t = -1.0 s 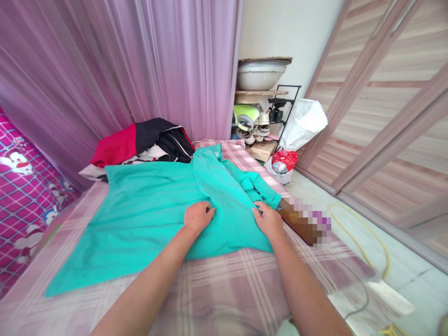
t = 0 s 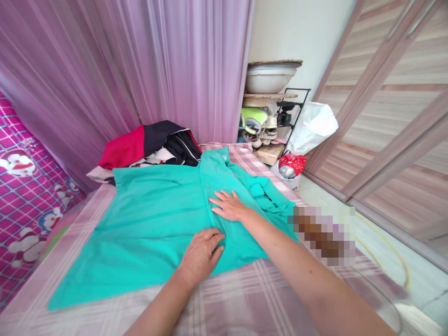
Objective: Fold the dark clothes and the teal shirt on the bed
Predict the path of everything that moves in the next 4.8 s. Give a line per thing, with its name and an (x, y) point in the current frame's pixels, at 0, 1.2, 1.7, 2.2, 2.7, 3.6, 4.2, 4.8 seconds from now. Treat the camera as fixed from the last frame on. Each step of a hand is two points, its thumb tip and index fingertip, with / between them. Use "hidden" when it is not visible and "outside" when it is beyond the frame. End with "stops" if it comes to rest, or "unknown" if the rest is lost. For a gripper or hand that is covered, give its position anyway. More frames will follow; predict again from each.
left hand: (222, 247)/(227, 237) (222, 244)/(222, 228) (223, 244)/(223, 228) (219, 240)/(220, 226) (218, 229)/(213, 226) (220, 170)/(216, 170) (191, 221)/(187, 218) (164, 242)/(157, 242)
right hand: (211, 209)/(209, 200) (237, 206)/(239, 196) (236, 213)/(233, 205) (282, 237)/(289, 242) (271, 219)/(271, 209) (275, 219)/(274, 210) (273, 216)/(275, 207) (265, 220)/(261, 210)

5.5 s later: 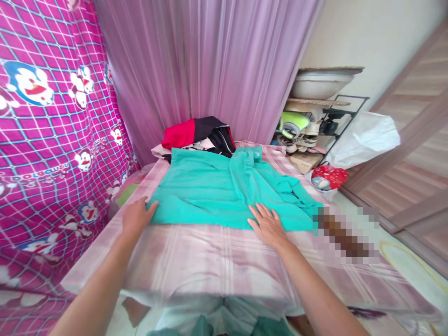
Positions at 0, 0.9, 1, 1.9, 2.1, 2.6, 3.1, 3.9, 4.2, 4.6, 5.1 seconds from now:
left hand: (157, 201)/(148, 199) (150, 210)/(142, 202) (151, 207)/(145, 198) (202, 212)/(202, 202) (202, 212)/(202, 203) unknown
right hand: (250, 219)/(249, 207) (250, 218)/(250, 207) (250, 218)/(250, 207) (278, 213)/(277, 205) (281, 212)/(279, 203) (249, 209)/(246, 199) (275, 212)/(273, 203) (269, 212)/(268, 203) (271, 214)/(271, 204) (262, 211)/(262, 200) (287, 219)/(284, 210)

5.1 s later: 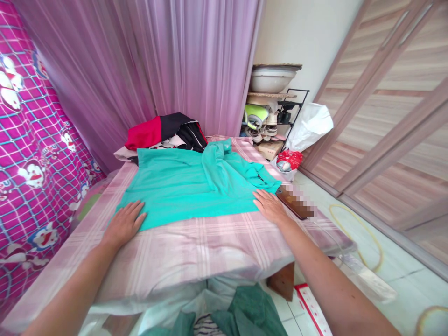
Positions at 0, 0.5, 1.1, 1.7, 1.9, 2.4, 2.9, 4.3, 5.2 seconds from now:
right hand: (255, 201)/(253, 193) (255, 199)/(252, 194) (255, 200)/(253, 195) (266, 195)/(268, 193) (268, 197)/(268, 193) (271, 196)/(268, 196) (241, 198)/(243, 191) stops

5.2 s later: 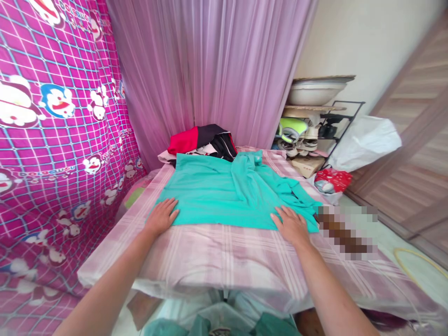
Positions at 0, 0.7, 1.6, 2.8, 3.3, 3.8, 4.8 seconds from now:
left hand: (178, 211)/(178, 201) (178, 211)/(178, 201) (178, 210)/(178, 200) (178, 209)/(177, 200) (177, 210)/(177, 200) (179, 199)/(176, 200) (245, 166)/(246, 167)
right hand: (273, 215)/(275, 208) (273, 215)/(275, 208) (273, 215)/(276, 209) (273, 215)/(276, 208) (273, 215)/(276, 208) (284, 198)/(283, 200) (285, 202)/(284, 205)

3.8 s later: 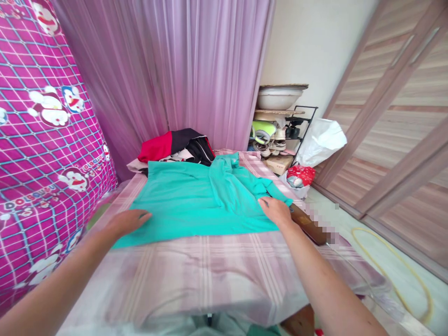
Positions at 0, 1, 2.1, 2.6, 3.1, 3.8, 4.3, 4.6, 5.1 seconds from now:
left hand: (151, 215)/(149, 215) (222, 170)/(224, 171) (174, 193)/(173, 195) (148, 207)/(157, 202) (140, 217)/(155, 206) (138, 231)/(154, 220) (145, 201)/(145, 194) (167, 213)/(159, 203) (165, 213)/(159, 204)
right hand: (259, 200)/(259, 201) (262, 203)/(260, 206) (268, 209)/(258, 208) (274, 212)/(266, 211) (276, 215)/(268, 215) (278, 221)/(269, 222) (211, 195)/(207, 188) (185, 211)/(188, 201) (241, 215)/(240, 206)

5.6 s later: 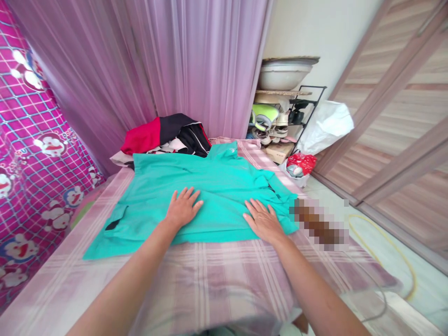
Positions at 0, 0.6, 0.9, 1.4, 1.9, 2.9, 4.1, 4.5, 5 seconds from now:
left hand: (200, 203)/(198, 193) (202, 206)/(198, 193) (203, 206)/(199, 194) (149, 217)/(138, 206) (139, 218)/(142, 209) (141, 227)/(145, 218) (129, 259)/(138, 242) (168, 218)/(167, 205) (175, 221)/(171, 208)
right hand: (245, 214)/(245, 202) (222, 206)/(221, 193) (223, 211)/(223, 200) (223, 211)/(223, 199) (256, 214)/(255, 209) (260, 215)/(253, 212) (264, 232)/(258, 228) (198, 217)/(197, 204) (262, 217)/(259, 206)

